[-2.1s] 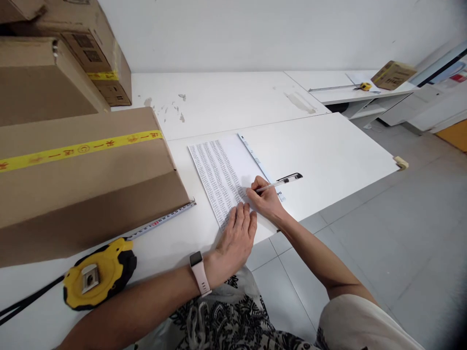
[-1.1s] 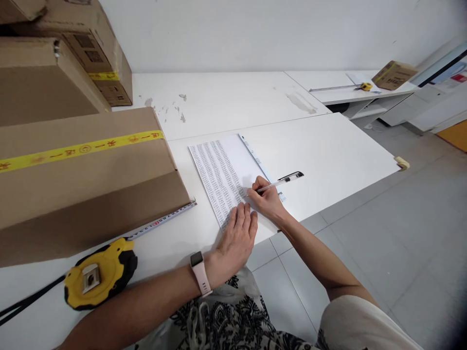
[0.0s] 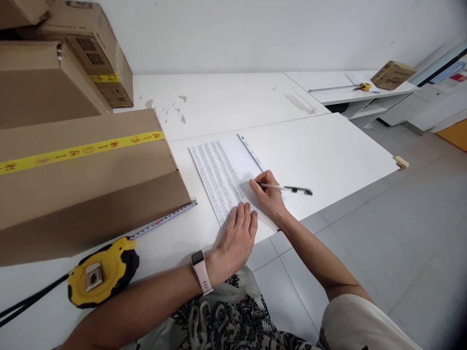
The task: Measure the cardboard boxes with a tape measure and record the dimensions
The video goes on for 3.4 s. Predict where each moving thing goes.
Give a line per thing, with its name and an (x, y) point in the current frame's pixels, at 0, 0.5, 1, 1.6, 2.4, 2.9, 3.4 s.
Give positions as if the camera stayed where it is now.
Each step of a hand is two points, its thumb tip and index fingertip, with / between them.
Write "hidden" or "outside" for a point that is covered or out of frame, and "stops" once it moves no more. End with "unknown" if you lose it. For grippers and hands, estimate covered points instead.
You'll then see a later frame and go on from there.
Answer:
yellow and black tape measure: (103, 272) (103, 272) (112, 265) outside outside outside outside
black and clear pen: (281, 188) (248, 194) (254, 198) (254, 198) (254, 198) (254, 198) hidden
left hand: (251, 238)/(255, 211) (210, 258)/(208, 241) (128, 268)/(95, 241) outside unknown
right hand: (251, 182)/(256, 184) (260, 182)/(245, 172) (218, 220)/(205, 212) (185, 270)/(178, 244) (172, 132)/(185, 151) (193, 194)/(186, 196) (198, 173)/(190, 175)

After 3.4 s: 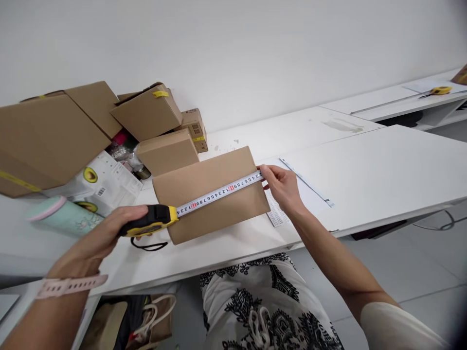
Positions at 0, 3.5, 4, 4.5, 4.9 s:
yellow and black tape measure: (148, 220) (107, 227) (234, 269) (236, 278) (238, 284)
left hand: (150, 209)/(159, 215) (113, 208)/(123, 205) (211, 258)/(232, 235) unknown
right hand: (260, 167)/(254, 174) (233, 153)/(237, 160) (198, 155)/(204, 160) (198, 167)/(208, 166) (196, 163)/(207, 164)

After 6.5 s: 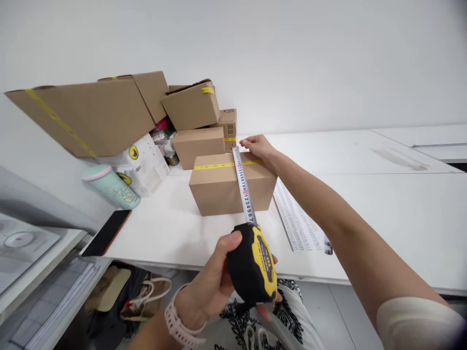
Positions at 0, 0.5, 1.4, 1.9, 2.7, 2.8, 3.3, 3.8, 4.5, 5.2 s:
yellow and black tape measure: (252, 263) (253, 251) (254, 279) (253, 277) (252, 232) (252, 230) (245, 228) stops
black and clear pen: (325, 221) (325, 221) (325, 221) (325, 221) (330, 227) (338, 218) (358, 224) stops
left hand: (239, 228)/(266, 243) (241, 217)/(266, 233) (232, 238)/(267, 257) (261, 268)/(257, 236) (259, 236)/(255, 215) (259, 233)/(254, 213) (316, 268)/(308, 234) (322, 277)/(323, 242) stops
right hand: (241, 144)/(242, 149) (231, 148)/(236, 151) (231, 153)/(241, 154) (245, 131)/(250, 141) (326, 213)/(320, 213) (335, 210)/(325, 207) (335, 214)/(322, 217) (324, 219)/(331, 224) (323, 225)/(333, 231) (322, 225)/(334, 231)

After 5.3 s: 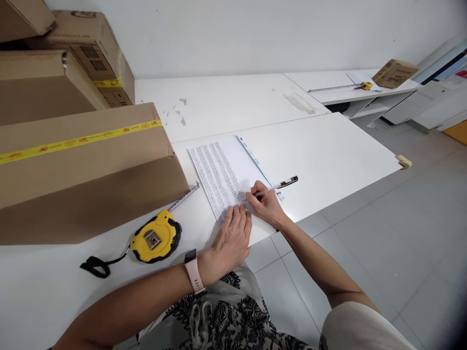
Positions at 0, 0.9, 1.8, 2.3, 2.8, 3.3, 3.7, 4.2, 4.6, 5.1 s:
black and clear pen: (274, 189) (274, 187) (274, 186) (275, 186) (275, 186) (275, 186) (275, 186) (275, 185) (272, 196) (241, 200)
right hand: (246, 194)/(255, 198) (247, 193)/(255, 198) (248, 192)/(256, 197) (248, 192)/(256, 197) (249, 193)/(256, 196) (249, 193)/(257, 196) (249, 191)/(257, 196) (250, 192)/(257, 196) (254, 185)/(252, 183) (254, 187)/(242, 175)

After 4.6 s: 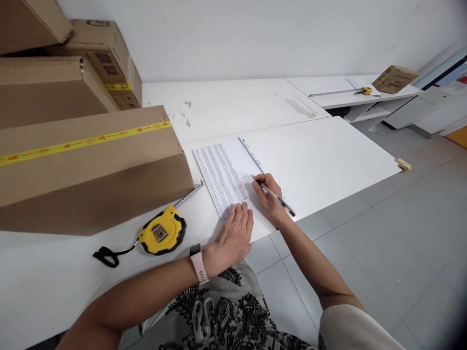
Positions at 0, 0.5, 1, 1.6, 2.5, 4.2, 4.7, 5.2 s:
yellow and black tape measure: (162, 231) (168, 230) (87, 264) (29, 270) (16, 228) outside outside hidden
black and clear pen: (274, 195) (243, 198) (244, 211) (226, 266) stops
cardboard box with yellow tape stripe: (93, 170) (93, 170) (93, 170) (111, 178) (143, 231) (146, 221) stops
left hand: (253, 241)/(252, 210) (182, 238)/(160, 215) (105, 286)/(66, 245) (8, 319)/(1, 242) unknown
right hand: (256, 184)/(255, 182) (256, 187)/(245, 174) (245, 188)/(236, 181) (195, 196)/(179, 169) (213, 193)/(226, 152) (204, 197)/(181, 184) (197, 191)/(184, 176) (126, 143)/(124, 134)

